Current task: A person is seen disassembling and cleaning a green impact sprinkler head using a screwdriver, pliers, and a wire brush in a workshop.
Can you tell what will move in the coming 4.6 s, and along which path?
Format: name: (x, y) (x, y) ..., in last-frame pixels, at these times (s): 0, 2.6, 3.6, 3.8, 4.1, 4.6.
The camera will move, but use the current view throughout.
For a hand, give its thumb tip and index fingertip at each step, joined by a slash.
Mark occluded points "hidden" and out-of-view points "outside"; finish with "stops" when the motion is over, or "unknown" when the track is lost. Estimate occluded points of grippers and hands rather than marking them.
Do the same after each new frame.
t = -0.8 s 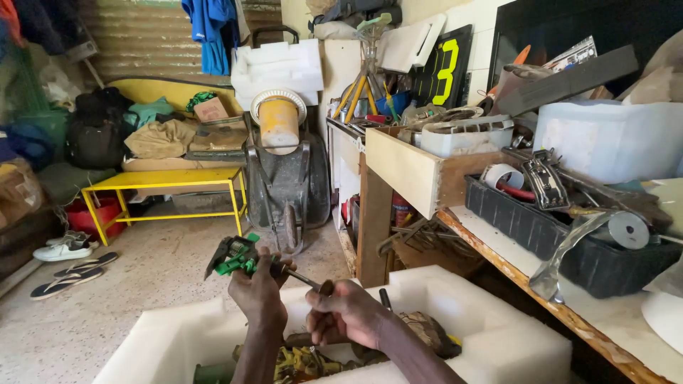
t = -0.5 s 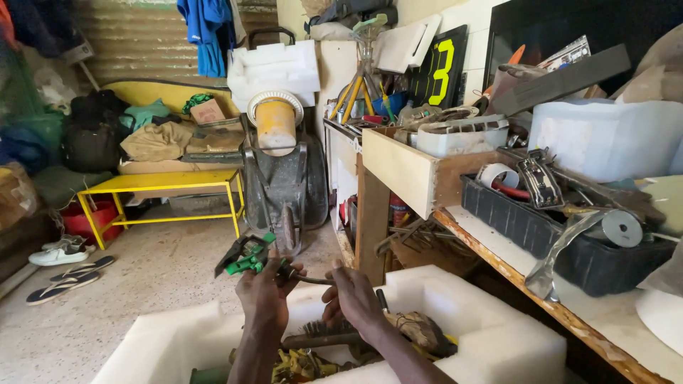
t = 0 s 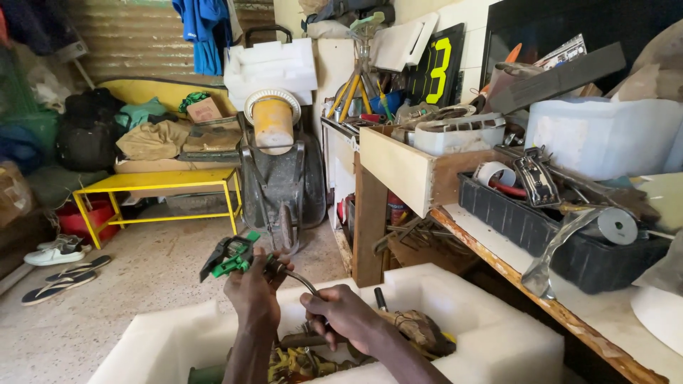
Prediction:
green and black impact sprinkler head: (237, 257) (316, 268) (325, 276) stops
bent metal rod: (306, 285) (259, 323) stops
left hand: (262, 249)/(269, 254) (338, 275)/(336, 283) (347, 285)/(345, 293) stops
right hand: (299, 299)/(310, 321) outside (442, 191)/(436, 187) (470, 127)/(465, 126) (525, 88)/(525, 97) (548, 159)/(560, 163)

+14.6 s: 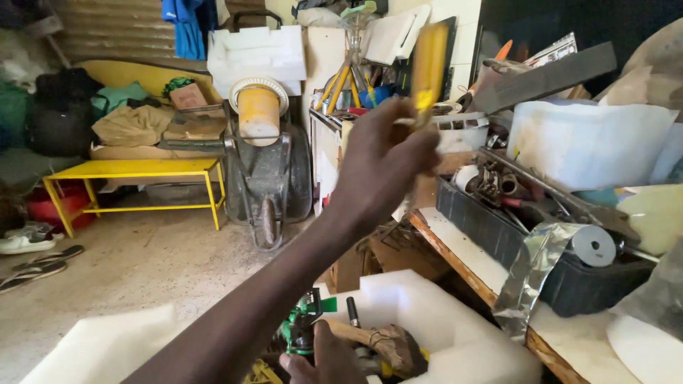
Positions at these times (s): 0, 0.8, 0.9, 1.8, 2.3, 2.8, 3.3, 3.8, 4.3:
green and black impact sprinkler head: (303, 320) (292, 282) (289, 282) (267, 315) (259, 284) (255, 289) (250, 292) (242, 295) (214, 302)
yellow-handled screwdriver: (425, 96) (270, 299) (265, 294) (297, 283) (344, 295) (335, 292) (337, 292) (323, 301) (308, 313)
left hand: (435, 127)/(435, 128) (277, 294)/(278, 310) (272, 290)/(275, 299) (291, 318)/(290, 302) (244, 296)/(257, 290) (236, 291)/(250, 289) (229, 297)/(238, 294) (221, 300)/(233, 293) (205, 301)/(218, 301)
right hand: (285, 352)/(310, 348) (267, 326)/(261, 320) (266, 321)/(258, 333) (281, 287)/(290, 291) (359, 277)/(356, 285) (349, 280)/(344, 284) (356, 279)/(360, 291) (344, 279)/(332, 293) (322, 300)/(324, 297)

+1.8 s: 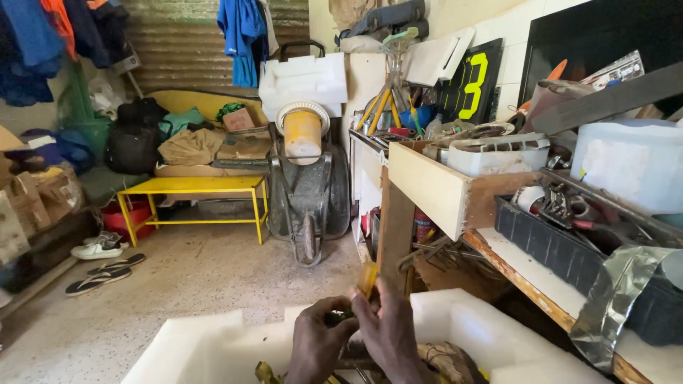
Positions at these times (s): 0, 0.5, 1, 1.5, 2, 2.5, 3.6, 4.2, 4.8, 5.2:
green and black impact sprinkler head: (337, 317) (329, 288) (327, 292) (323, 294) (314, 297) (287, 303) (273, 299) (284, 266) stops
yellow-handled screwdriver: (366, 288) (411, 302) (404, 297) (404, 299) (391, 306) (378, 317) (372, 317) (336, 337) (333, 325) (330, 327)
left hand: (359, 321)/(357, 306) (317, 298)/(326, 294) (312, 292)/(321, 292) (306, 297)/(312, 296) (298, 300)/(305, 295) (281, 301)/(289, 302) (274, 302)/(269, 301) (291, 255)/(295, 257) (272, 252)/(293, 252) (271, 256)/(286, 262)
right hand: (353, 290)/(359, 296) (426, 285)/(422, 293) (418, 287)/(412, 291) (423, 287)/(424, 299) (412, 286)/(399, 299) (391, 305)/(391, 303) (381, 317)/(382, 306) (337, 350)/(355, 370) (345, 341)/(335, 351) (343, 354)/(338, 351)

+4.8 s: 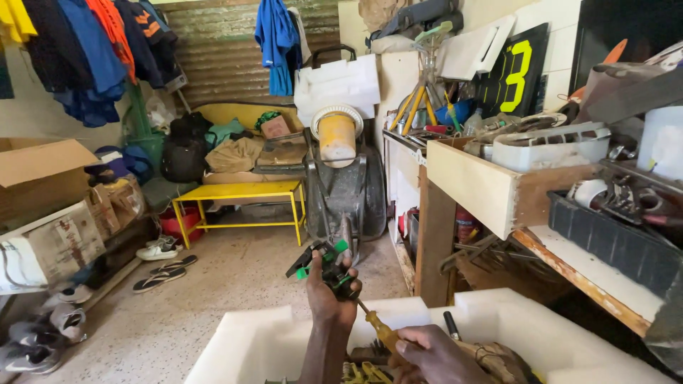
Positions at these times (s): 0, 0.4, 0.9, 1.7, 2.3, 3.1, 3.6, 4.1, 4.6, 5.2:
green and black impact sprinkler head: (326, 263) (325, 264) (317, 264) (316, 258) (333, 252) (389, 233) (393, 234) (389, 234) (390, 236) (400, 238)
yellow-handled screwdriver: (377, 323) (373, 325) (370, 326) (358, 323) (360, 335) (380, 334) hidden hidden hidden hidden
left hand: (315, 252)/(335, 252) (314, 257)/(329, 263) (310, 257)/(327, 264) (330, 257)/(331, 263) (353, 257)/(346, 271) (392, 278)/(397, 290) (383, 284)/(374, 270) (379, 285)/(371, 270) (378, 286)/(371, 270) (375, 278)/(389, 287)
right hand: (389, 339)/(380, 348) (387, 352)/(382, 349) (383, 353)/(385, 347) (364, 352)/(360, 347) (352, 362)/(354, 362) (376, 327)/(364, 326) (425, 268)/(416, 273) (432, 260)/(440, 247) (412, 275)/(442, 241) (402, 282)/(418, 252)

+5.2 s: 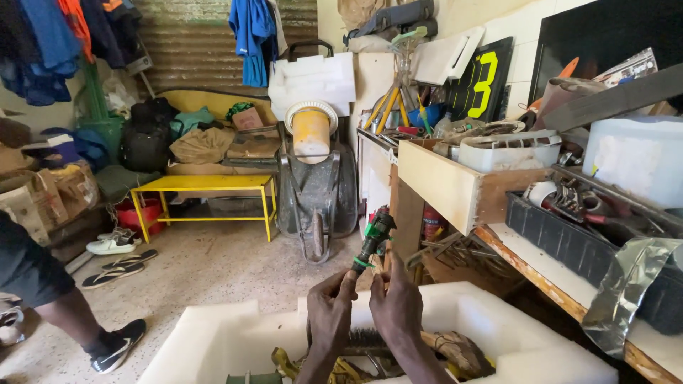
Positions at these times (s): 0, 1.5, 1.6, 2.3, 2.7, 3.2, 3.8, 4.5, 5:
green and black impact sprinkler head: (376, 233) (379, 238) (381, 239) (381, 239) (370, 235) (369, 237) (362, 235) (375, 238) (363, 240)
left hand: (351, 271)/(363, 281) (367, 278)/(376, 278) (368, 278)/(377, 276) (364, 283)/(365, 266) (364, 278)/(374, 279) (355, 278)/(363, 294) (351, 272)/(354, 303) (357, 277)/(364, 296) (355, 282)/(354, 308)
right hand: (375, 276)/(392, 247) (361, 266)/(369, 270) (363, 267)/(370, 267) (362, 267)/(364, 278) (370, 268)/(360, 280) (368, 267)/(366, 262) (359, 281)/(365, 259) (374, 269)/(368, 269) (361, 277)/(366, 258)

